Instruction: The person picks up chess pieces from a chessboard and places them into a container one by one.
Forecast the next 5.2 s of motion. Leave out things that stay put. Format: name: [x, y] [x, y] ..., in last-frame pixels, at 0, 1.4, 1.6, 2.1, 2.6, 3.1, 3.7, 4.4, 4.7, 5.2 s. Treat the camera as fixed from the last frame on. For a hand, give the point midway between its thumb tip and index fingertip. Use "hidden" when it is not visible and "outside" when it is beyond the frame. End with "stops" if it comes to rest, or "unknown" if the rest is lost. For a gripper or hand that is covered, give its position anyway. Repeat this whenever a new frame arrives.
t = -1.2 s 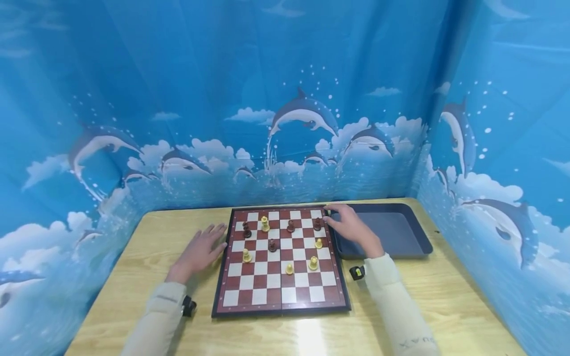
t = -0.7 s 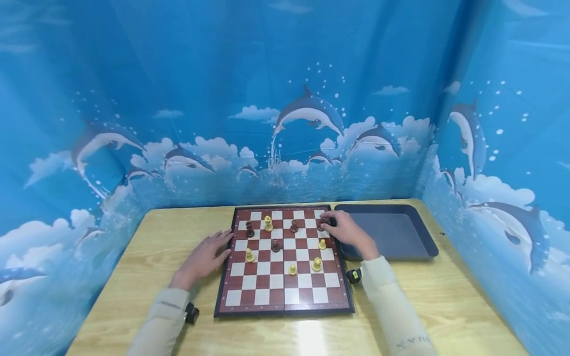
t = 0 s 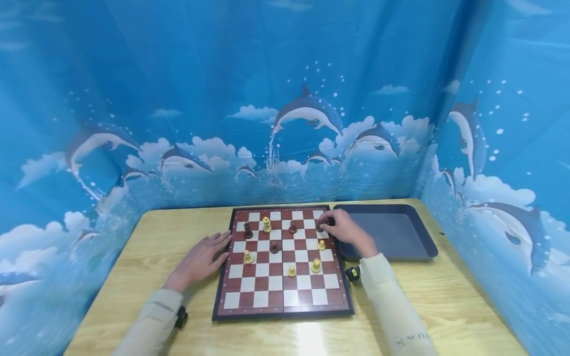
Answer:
dark brown chess piece: [321, 226] [321, 223] [323, 223] [329, 222] [336, 221] [346, 219] [356, 221] [361, 225] [362, 226] [369, 230]
right hand: [318, 225] [320, 221] [323, 220] [327, 219] [336, 216] [346, 215] [357, 216] [362, 221] [363, 222] [372, 222]

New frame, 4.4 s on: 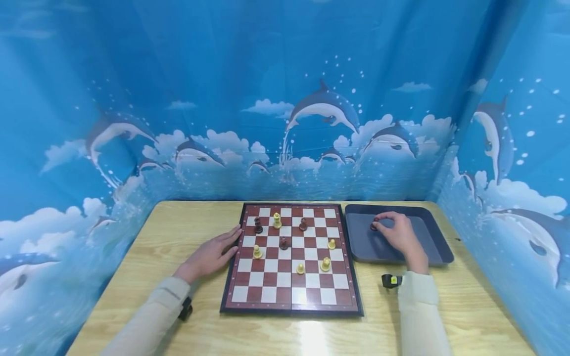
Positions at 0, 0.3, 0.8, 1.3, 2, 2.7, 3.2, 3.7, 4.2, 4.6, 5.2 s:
dark brown chess piece: [374, 225] [375, 227] [382, 231] [386, 228] stops
right hand: [375, 222] [376, 223] [385, 224] [388, 220] [378, 216] [353, 220] [339, 229] [332, 236] [331, 243] [330, 244] [334, 236]

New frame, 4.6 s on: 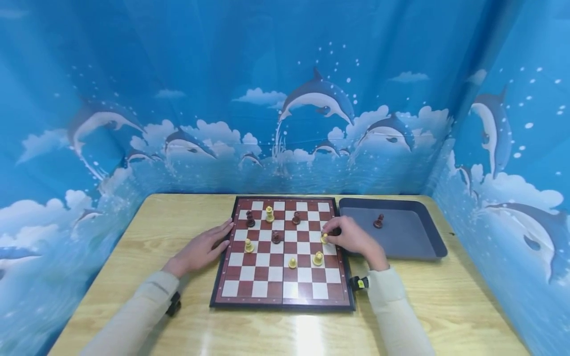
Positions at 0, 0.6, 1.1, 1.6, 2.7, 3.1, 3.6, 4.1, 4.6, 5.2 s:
small cream chess pawn: [324, 238] [328, 231] [340, 223] [352, 217] [370, 217] [379, 219] [388, 222] [389, 227] stops
right hand: [323, 238] [327, 230] [339, 221] [350, 216] [369, 215] [378, 218] [387, 221] [389, 225] [387, 230] [391, 225]

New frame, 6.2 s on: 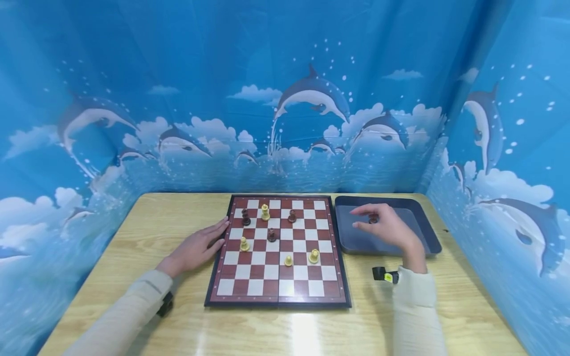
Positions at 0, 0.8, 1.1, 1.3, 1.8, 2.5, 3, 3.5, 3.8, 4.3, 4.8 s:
tall cream chess piece: [314, 256] [314, 256] [314, 256] [314, 256] [314, 256] [312, 254] [312, 236] [327, 224] [337, 219] [358, 215] [369, 215]
right hand: [351, 220] [324, 236] [315, 247] [312, 251] [311, 258] [310, 256] [310, 237] [325, 223] [336, 219] [355, 215] [368, 214]

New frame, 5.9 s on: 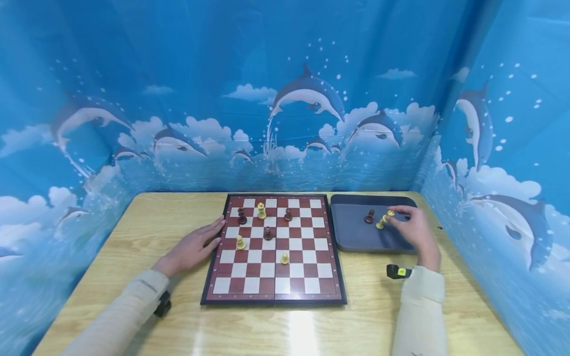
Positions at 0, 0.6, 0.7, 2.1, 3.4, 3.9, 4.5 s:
right hand: [387, 214] [393, 218] [393, 218] [374, 209] [290, 242] [282, 258] [280, 257]

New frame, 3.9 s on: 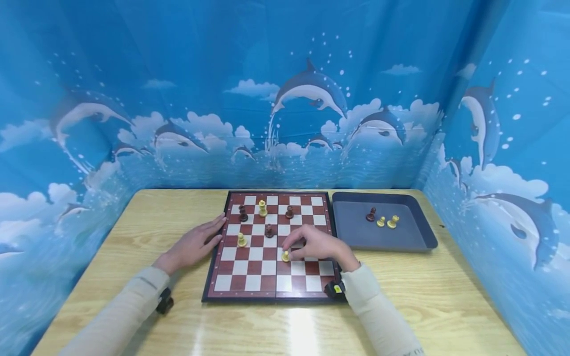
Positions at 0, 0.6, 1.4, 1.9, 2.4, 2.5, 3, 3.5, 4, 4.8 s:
small cream chess pawn: [286, 256] [285, 255] [293, 239] [305, 224] [326, 213] [330, 212] [348, 206] [363, 207] [372, 210] [373, 216]
right hand: [284, 256] [282, 255] [292, 237] [304, 224] [324, 211] [327, 210] [347, 204] [361, 204] [372, 206] [375, 214]

